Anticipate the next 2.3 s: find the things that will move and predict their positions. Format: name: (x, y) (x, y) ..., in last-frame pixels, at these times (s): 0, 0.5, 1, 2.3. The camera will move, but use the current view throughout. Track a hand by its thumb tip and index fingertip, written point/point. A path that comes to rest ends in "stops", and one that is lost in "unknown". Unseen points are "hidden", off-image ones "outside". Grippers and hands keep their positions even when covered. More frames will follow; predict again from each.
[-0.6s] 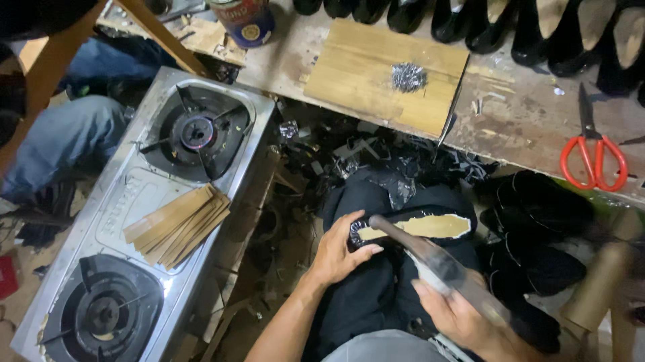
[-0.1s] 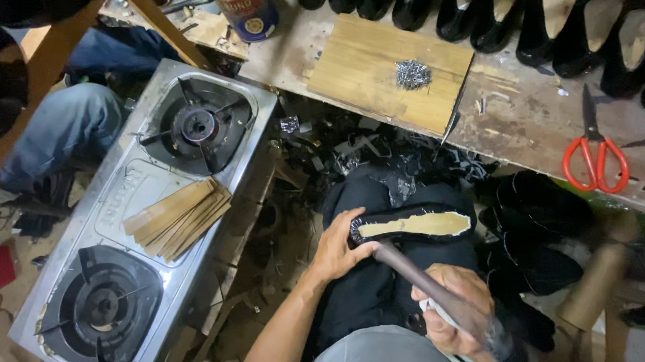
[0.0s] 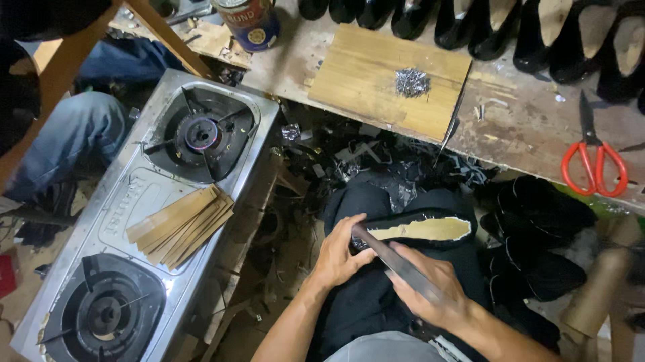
black shoe on a last with tan insole: (415, 230) (417, 229) (420, 231) (440, 284)
cobbler's hammer with white handle: (408, 271) (400, 254) (491, 248) (521, 142)
left hand: (377, 253)/(363, 215) (377, 255)/(362, 218) (390, 259)/(393, 208) (414, 299)/(409, 246)
right hand: (395, 273)/(397, 254) (399, 277)/(400, 260) (476, 275)/(476, 268) (515, 166)/(536, 137)

